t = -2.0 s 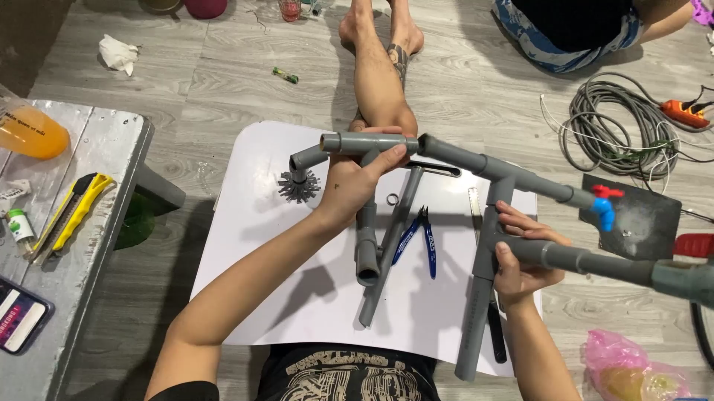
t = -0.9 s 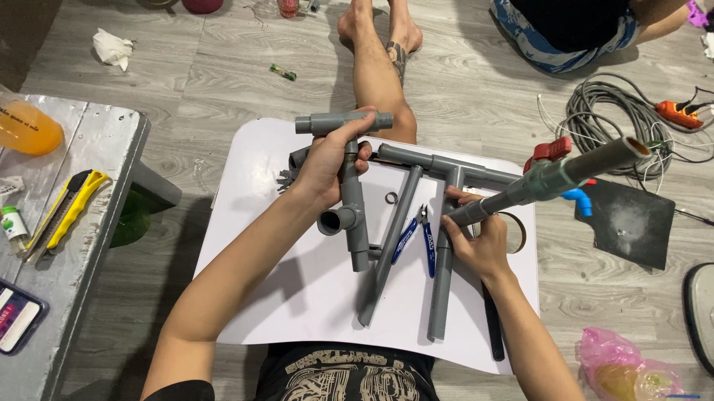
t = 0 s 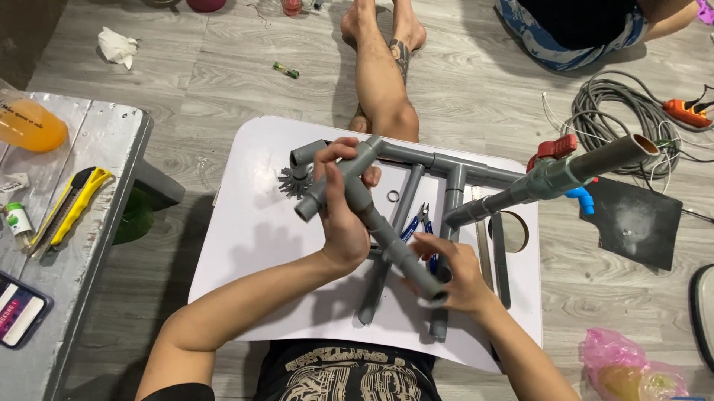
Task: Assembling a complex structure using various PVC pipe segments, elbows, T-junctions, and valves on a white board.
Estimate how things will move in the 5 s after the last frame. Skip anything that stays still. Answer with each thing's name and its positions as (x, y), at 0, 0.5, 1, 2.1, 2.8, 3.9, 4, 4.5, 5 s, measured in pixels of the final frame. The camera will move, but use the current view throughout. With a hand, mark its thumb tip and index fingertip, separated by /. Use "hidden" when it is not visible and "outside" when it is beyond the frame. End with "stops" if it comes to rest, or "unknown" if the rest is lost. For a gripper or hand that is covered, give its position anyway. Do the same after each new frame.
gray PVC T-junction with inserted pipe stubs: (346, 182) (363, 200) (346, 249) (331, 225) (338, 222) (347, 219) (348, 220) (352, 223) (351, 217)
gray PVC T-junction fitting: (408, 265) (440, 255) (430, 263) (431, 256) (420, 232) (462, 258) (463, 258) (460, 256) (442, 255)
short gray PVC pipe: hidden hidden hidden hidden (439, 254) (435, 226) (435, 226) (428, 229) (401, 241)
left hand: (325, 164)/(349, 157) (370, 235)/(379, 185) (378, 252)/(383, 242) (360, 233)/(362, 217) (361, 223)/(360, 211) (348, 229)/(357, 198) (350, 235)/(357, 203) (357, 238)/(365, 206) (365, 236)/(395, 224)
right hand: (403, 281)/(418, 231) (431, 258)/(433, 228) (422, 274)/(420, 251) (432, 260)/(432, 238) (430, 243)/(430, 229) (465, 255)/(489, 236) (466, 255)/(488, 235) (459, 254)/(479, 235) (437, 259)/(450, 238)

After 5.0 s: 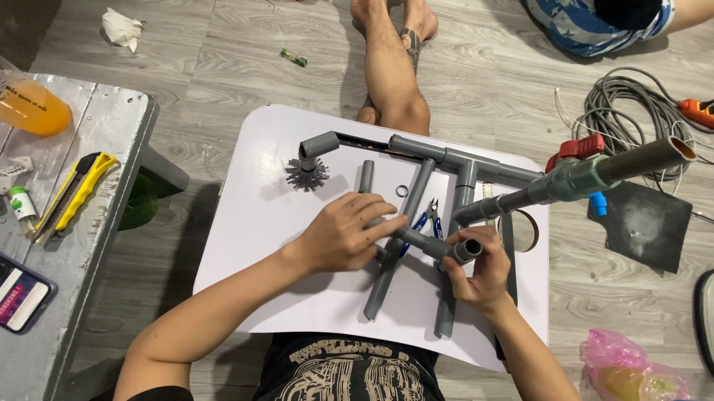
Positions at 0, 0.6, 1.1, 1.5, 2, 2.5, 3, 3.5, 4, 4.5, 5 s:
gray PVC T-junction fitting: (453, 252) (442, 253) (467, 253) (465, 251) (464, 242) (437, 249) (429, 253) (447, 250) (441, 235) (449, 234) (500, 256)
short gray PVC pipe: (411, 236) (399, 244) (399, 219) (405, 208) (428, 236) (401, 241) (392, 245) (386, 230) (398, 240) (416, 242) (434, 244)
small gray PVC connector stub: hidden hidden hidden hidden hidden hidden hidden hidden (425, 294) (419, 310) (436, 197)
left hand: (375, 230)/(405, 219) (403, 251)/(409, 230) (384, 223)/(386, 209) (385, 231)/(390, 225) (410, 262)/(414, 257) (406, 251)/(408, 232) (402, 257)/(391, 237) (392, 236)/(383, 229) (401, 256)/(401, 255) (406, 320)/(417, 321) (427, 209)/(441, 189)
right hand: (446, 256)/(461, 235) (419, 263)/(440, 231) (442, 255)/(478, 243) (441, 249)/(472, 235) (446, 238)/(473, 219) (424, 251)/(422, 238) (420, 253)/(415, 243) (443, 247)/(444, 238) (430, 237)/(443, 230) (441, 239)/(457, 227) (483, 254)/(516, 251)

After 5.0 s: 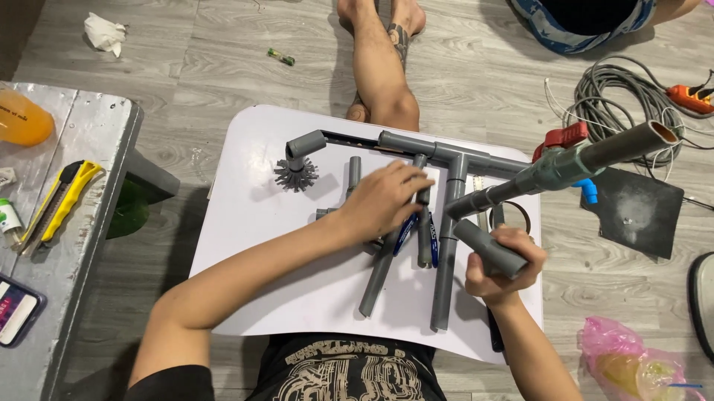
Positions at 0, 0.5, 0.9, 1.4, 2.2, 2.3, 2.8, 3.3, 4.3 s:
gray PVC T-junction fitting: (490, 248) (469, 234) (423, 233) (410, 238) stops
small slit gray PVC sleeve: (365, 249) (365, 249) (365, 249) (365, 249) (363, 261) (364, 259) (373, 187) (374, 186) (376, 179)
left hand: (417, 204)/(429, 184) (401, 199)/(421, 195) (369, 233)/(370, 208) (351, 230)/(368, 199) (357, 269)/(358, 251) (358, 267)/(359, 250) (373, 194)/(383, 180) (375, 193)/(376, 190) (376, 218)/(370, 202)
right hand: (472, 247)/(505, 243) (451, 235)/(481, 222) (434, 239)/(417, 227) (427, 251)/(405, 239) (432, 255)/(407, 242) (433, 253)/(408, 241) (426, 247)/(408, 242) stops

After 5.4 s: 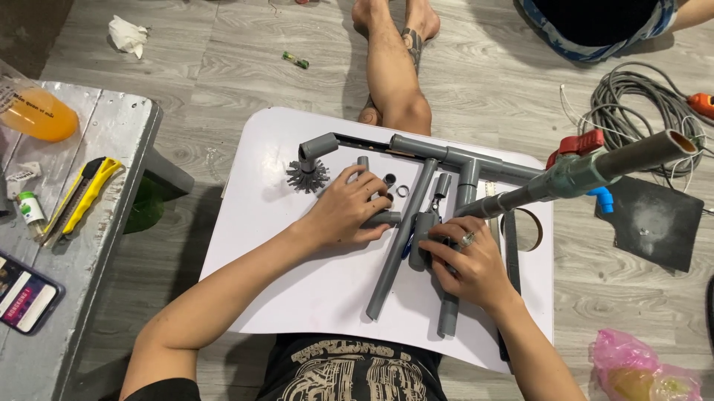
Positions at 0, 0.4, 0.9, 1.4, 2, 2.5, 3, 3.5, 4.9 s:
gray PVC T-junction with inserted pipe stubs: (365, 215) (365, 215) (356, 221) (391, 238) (407, 248) (401, 253) (400, 276) (402, 277) (355, 225)
left hand: (389, 225)/(386, 206) (387, 224)/(381, 204) (374, 233)/(374, 227) (396, 275)/(388, 272) (405, 278)/(399, 275) (406, 262)/(426, 250) (406, 279)/(406, 275) (409, 283)/(420, 295) (388, 216)/(376, 182)
right hand: (433, 250)/(422, 247) (433, 251)/(422, 248) (433, 254)/(421, 250) (435, 250)/(482, 217) (439, 258)/(444, 240) (436, 266)/(429, 243) (429, 290)/(428, 259) (428, 278)/(422, 257) (422, 258)/(416, 245)

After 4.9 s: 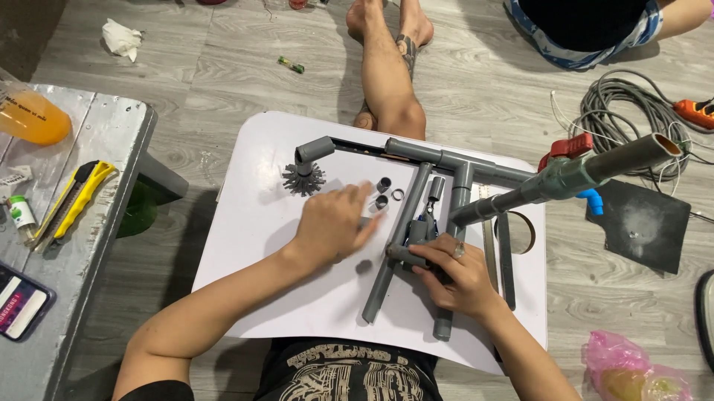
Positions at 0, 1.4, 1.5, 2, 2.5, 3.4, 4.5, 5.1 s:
large gray PVC pipe assembly with red-handled valve: (499, 204) (501, 205) (506, 204) (540, 211) (547, 241) (557, 222) (550, 256) (618, 208)
blue tap with red handle on gray pipe: (553, 185) (556, 186) (558, 182) (579, 151) (600, 127) (614, 156) (500, 86) (413, 161)
gray PVC straight coupling with pipe stub: (414, 151) (415, 153) (413, 155) (419, 151) (414, 163) (386, 154) (369, 149) (369, 149)
left hand: (381, 219)/(369, 185) (385, 251)/(399, 210) (394, 261)/(398, 213) (391, 230)/(396, 198) (441, 165)/(435, 144) (389, 172)/(406, 150) (434, 148)/(491, 162) (475, 240)/(464, 207)
right hand: (414, 260)/(408, 248) (457, 216)/(477, 196) (460, 215)/(481, 195) (493, 214)/(523, 183) (497, 236)/(524, 206) (504, 216)/(533, 194) (530, 258)/(532, 266) (606, 206)/(607, 222)

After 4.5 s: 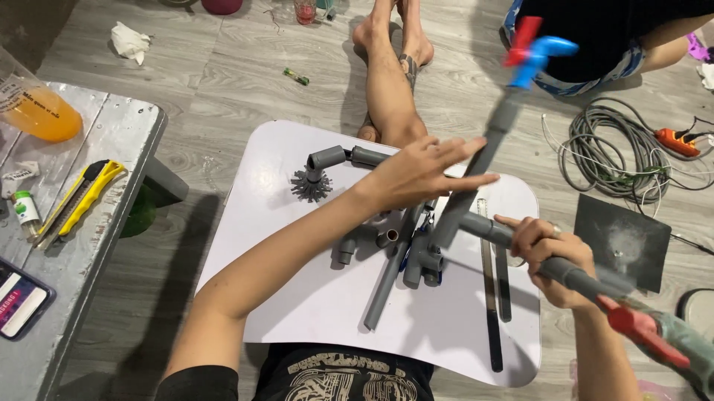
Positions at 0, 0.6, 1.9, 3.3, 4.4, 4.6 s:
large gray PVC pipe assembly with red-handled valve: (552, 265) (613, 222) (617, 246) (626, 245) (651, 188) (650, 185)
blue tap with red handle on gray pipe: (510, 106) (422, 172) (423, 185) (310, 218) stops
left hand: (440, 162)/(495, 176) (477, 250)/(467, 218) (482, 258)/(442, 227) (385, 235)/(406, 205) stops
right hand: (532, 267)/(533, 275) (601, 221)/(602, 236) (612, 253)/(610, 261) (659, 234)/(694, 231) (704, 191)/(698, 181) (693, 188)/(698, 183)

